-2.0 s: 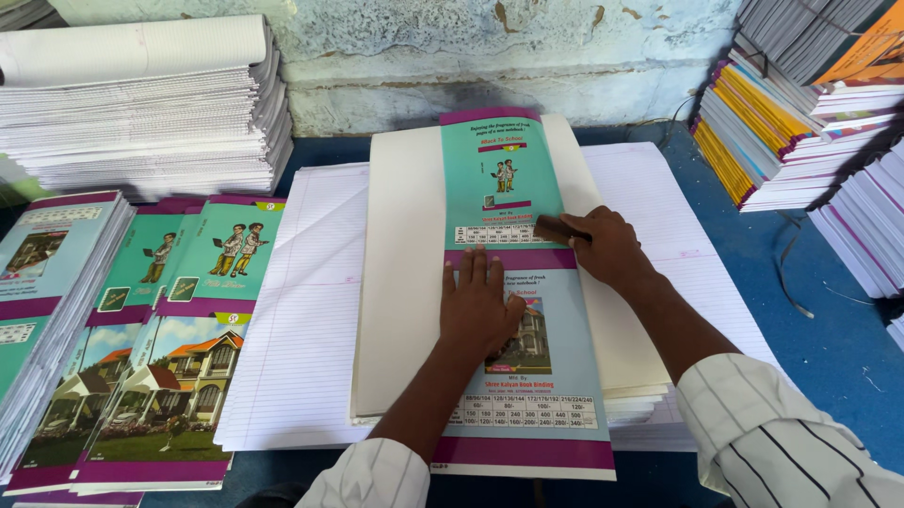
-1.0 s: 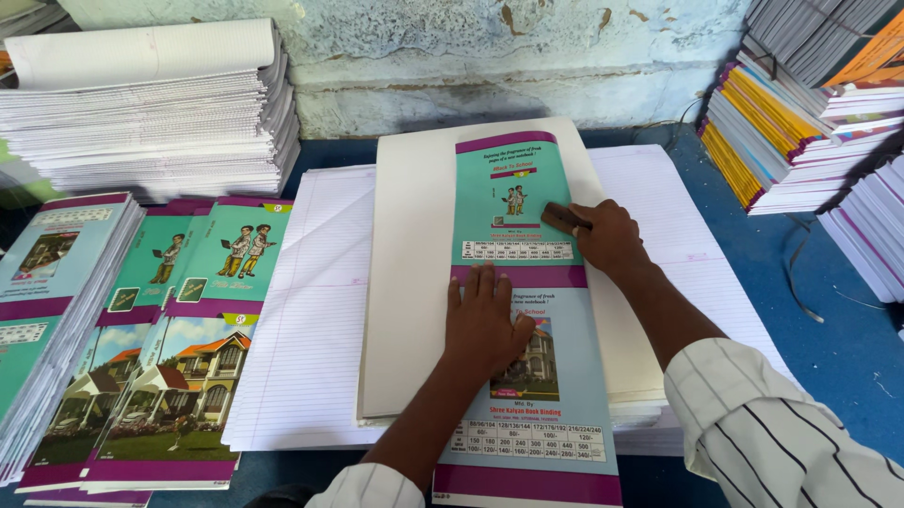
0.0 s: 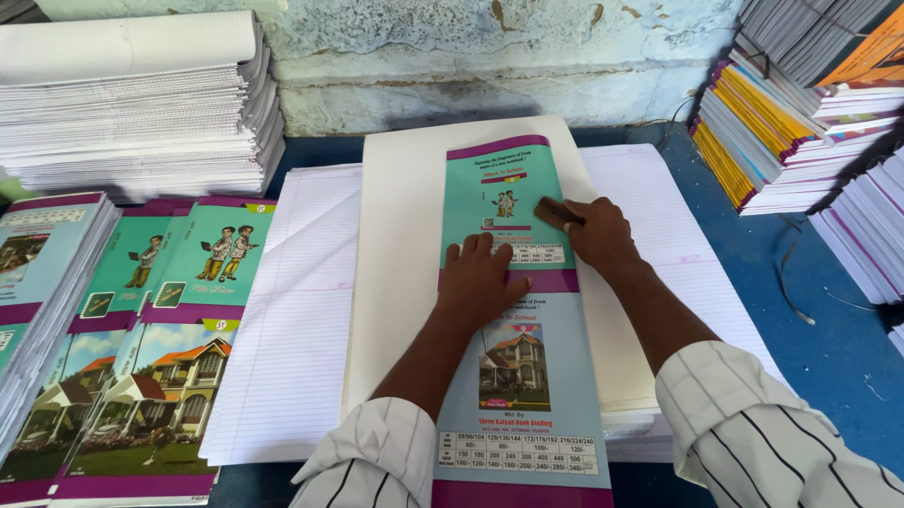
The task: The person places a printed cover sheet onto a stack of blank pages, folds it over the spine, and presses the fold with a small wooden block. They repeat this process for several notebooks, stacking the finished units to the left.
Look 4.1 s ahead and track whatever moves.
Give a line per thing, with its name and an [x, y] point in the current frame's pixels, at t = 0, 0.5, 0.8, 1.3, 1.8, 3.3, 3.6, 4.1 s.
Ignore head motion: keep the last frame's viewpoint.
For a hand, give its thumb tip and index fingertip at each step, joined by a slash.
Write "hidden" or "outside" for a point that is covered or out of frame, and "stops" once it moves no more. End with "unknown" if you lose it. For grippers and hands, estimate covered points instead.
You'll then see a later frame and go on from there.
small brown wooden block: [557, 214] [560, 194] [559, 182] [557, 166] [556, 164] [616, 255] [658, 245] [662, 282]
right hand: [568, 227]/[567, 201] [565, 207]/[571, 184] [566, 197]/[573, 176] [559, 182]/[571, 160] [556, 180]/[570, 172] [616, 254]/[615, 232] [665, 265]/[662, 241] [664, 305]/[671, 294]

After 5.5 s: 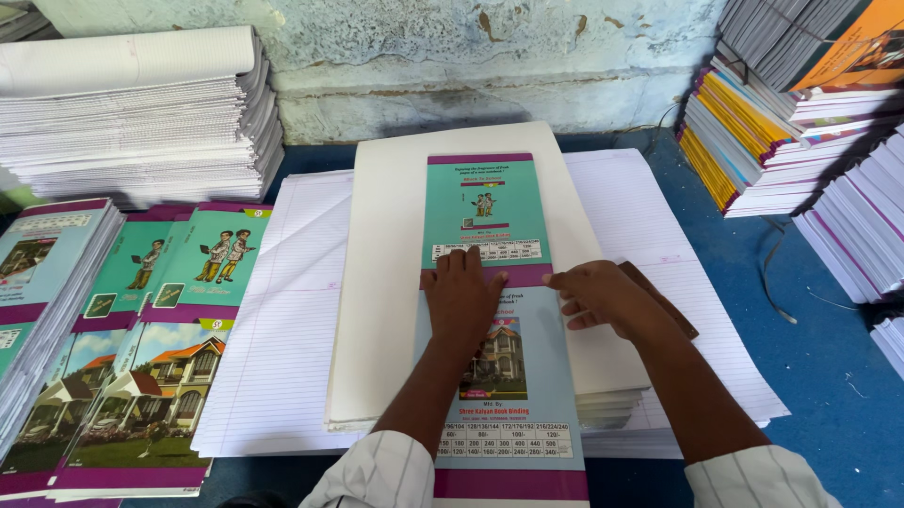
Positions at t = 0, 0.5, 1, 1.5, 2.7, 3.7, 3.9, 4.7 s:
printed teal and purple cover sheet: [492, 299] [492, 294] [495, 289] [468, 289] [297, 302] [281, 299] stops
left hand: [504, 279]/[471, 252] [500, 273]/[471, 249] [566, 274]/[504, 243] [519, 260]/[502, 251] [230, 275]/[219, 259] [219, 302]/[203, 289] [231, 301]/[211, 288] [372, 296]/[351, 275]
right hand: [547, 276]/[559, 294] [552, 272]/[562, 285] [590, 206]/[531, 249] [567, 234]/[523, 277] [540, 273]/[532, 286] [539, 276]/[532, 282] [537, 276]/[531, 282] [571, 259]/[562, 262]

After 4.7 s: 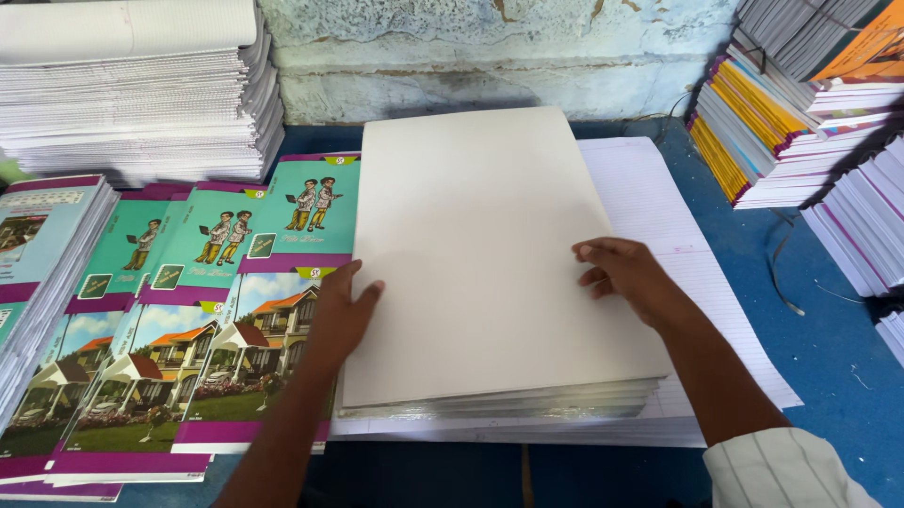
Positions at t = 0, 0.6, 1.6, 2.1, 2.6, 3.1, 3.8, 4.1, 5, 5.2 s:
printed cover sheet with white reverse: [486, 248] [486, 248] [486, 248] [496, 249] [499, 247] [499, 240] [533, 249] [554, 247] stops
left hand: [380, 284]/[357, 262] [410, 295]/[371, 270] [410, 297]/[371, 272] [412, 299]/[372, 273] [403, 296]/[359, 271] [373, 281]/[354, 268] [411, 298]/[386, 272] [429, 295]/[399, 266] [442, 294]/[423, 262] [446, 295]/[464, 277]
right hand: [586, 249]/[575, 252] [622, 260]/[648, 240] [616, 273]/[631, 282] [608, 284]/[632, 273] [626, 277]/[629, 270] [636, 271]/[633, 265] [677, 268]/[676, 246] [717, 244]/[687, 226] [693, 218]/[665, 204] [680, 214]/[652, 195]

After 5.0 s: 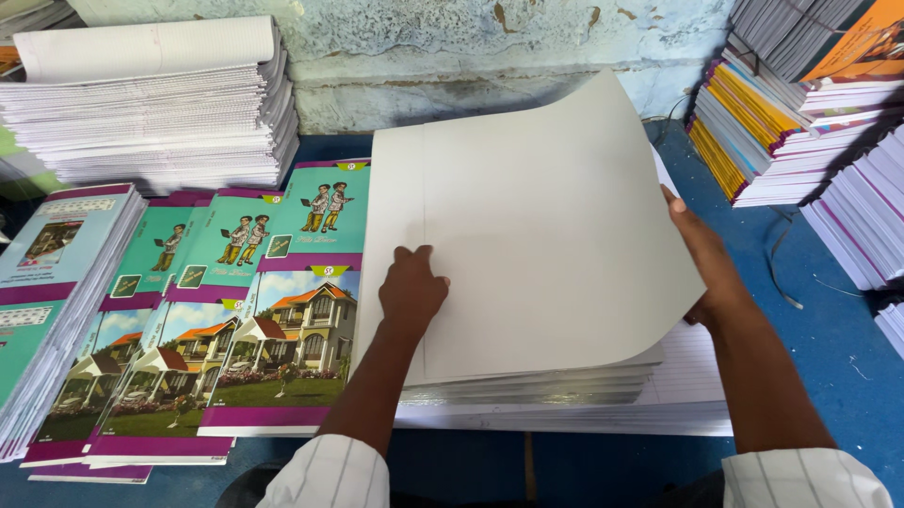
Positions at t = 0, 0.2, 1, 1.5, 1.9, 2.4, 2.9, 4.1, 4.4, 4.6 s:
printed cover sheet with white reverse: [554, 243] [549, 239] [529, 233] [521, 214] [504, 209] [490, 207] [492, 207] [492, 212] stops
left hand: [445, 281]/[426, 251] [449, 282]/[466, 266] [475, 242]/[467, 258] [458, 228]/[463, 248] [450, 223]/[462, 247] [449, 226]/[457, 249] [439, 229]/[449, 247] [438, 232]/[415, 229] [442, 248]/[411, 243] [445, 253]/[414, 250]
right hand: [676, 200]/[654, 190] [662, 195]/[640, 181] [548, 247]/[552, 210] [495, 277]/[491, 237] [471, 287]/[466, 246] [476, 236]/[478, 202] [499, 221]/[532, 184] [494, 216]/[515, 181] [492, 220]/[513, 183] [490, 222]/[511, 185]

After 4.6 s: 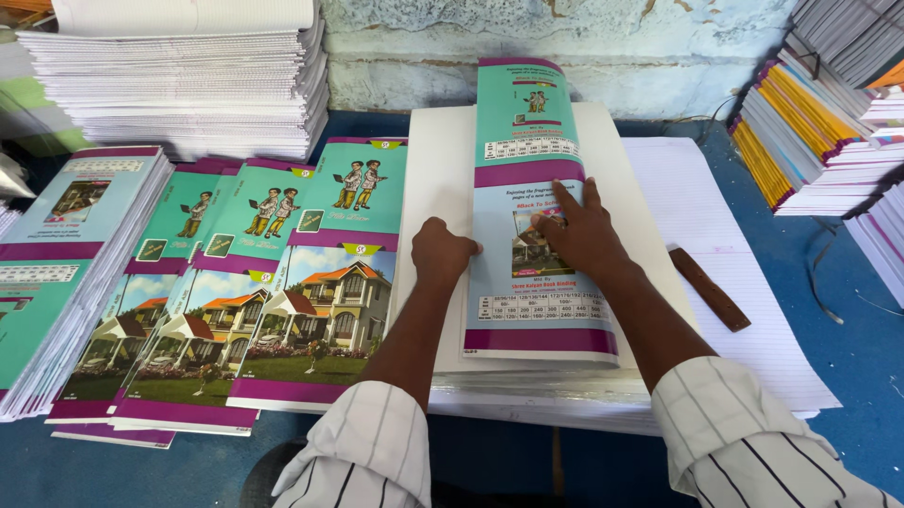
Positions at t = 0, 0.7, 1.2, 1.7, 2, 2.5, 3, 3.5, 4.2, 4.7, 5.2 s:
left hand: [481, 248]/[450, 242] [472, 253]/[450, 243] [468, 253]/[451, 247] [463, 250]/[449, 234] [461, 250]/[453, 227] [489, 254]/[475, 235] [508, 255]/[491, 231] [509, 257]/[500, 232] [519, 287]/[499, 221] stops
right hand: [533, 220]/[556, 182] [525, 227]/[547, 187] [524, 232]/[545, 192] [524, 234]/[545, 195] [524, 234]/[546, 196] [524, 237]/[545, 199] [524, 235]/[545, 197] [525, 239]/[544, 205] [539, 230]/[563, 197] [528, 244]/[568, 209] [538, 270]/[566, 234]

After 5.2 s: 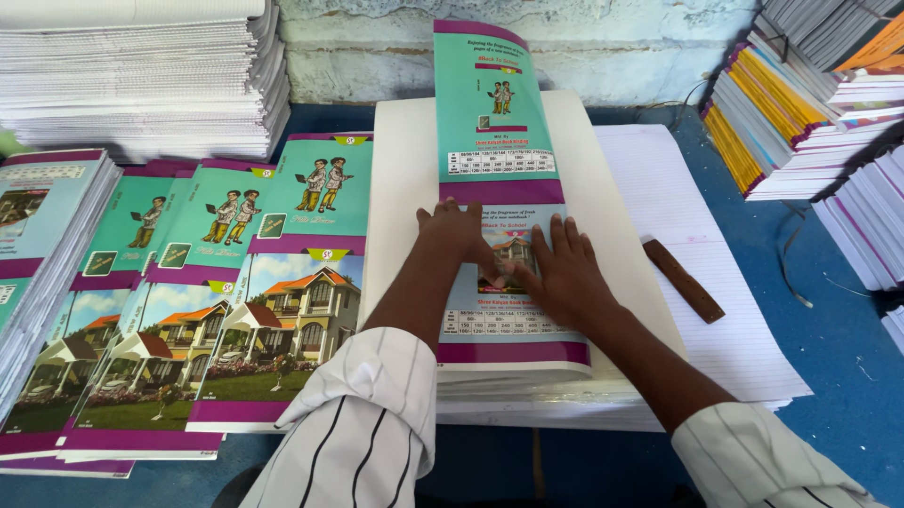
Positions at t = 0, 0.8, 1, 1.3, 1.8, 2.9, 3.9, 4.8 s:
small brown wooden block: [684, 279] [684, 279] [684, 279] [684, 279] [668, 266] [677, 253] [555, 201] [558, 222]
right hand: [511, 266]/[539, 226] [521, 303]/[527, 266] [528, 290]/[534, 272] [561, 261]/[564, 253] [667, 277]/[688, 260] [658, 258]/[677, 234] [576, 211]/[560, 185] [580, 230]/[557, 207]

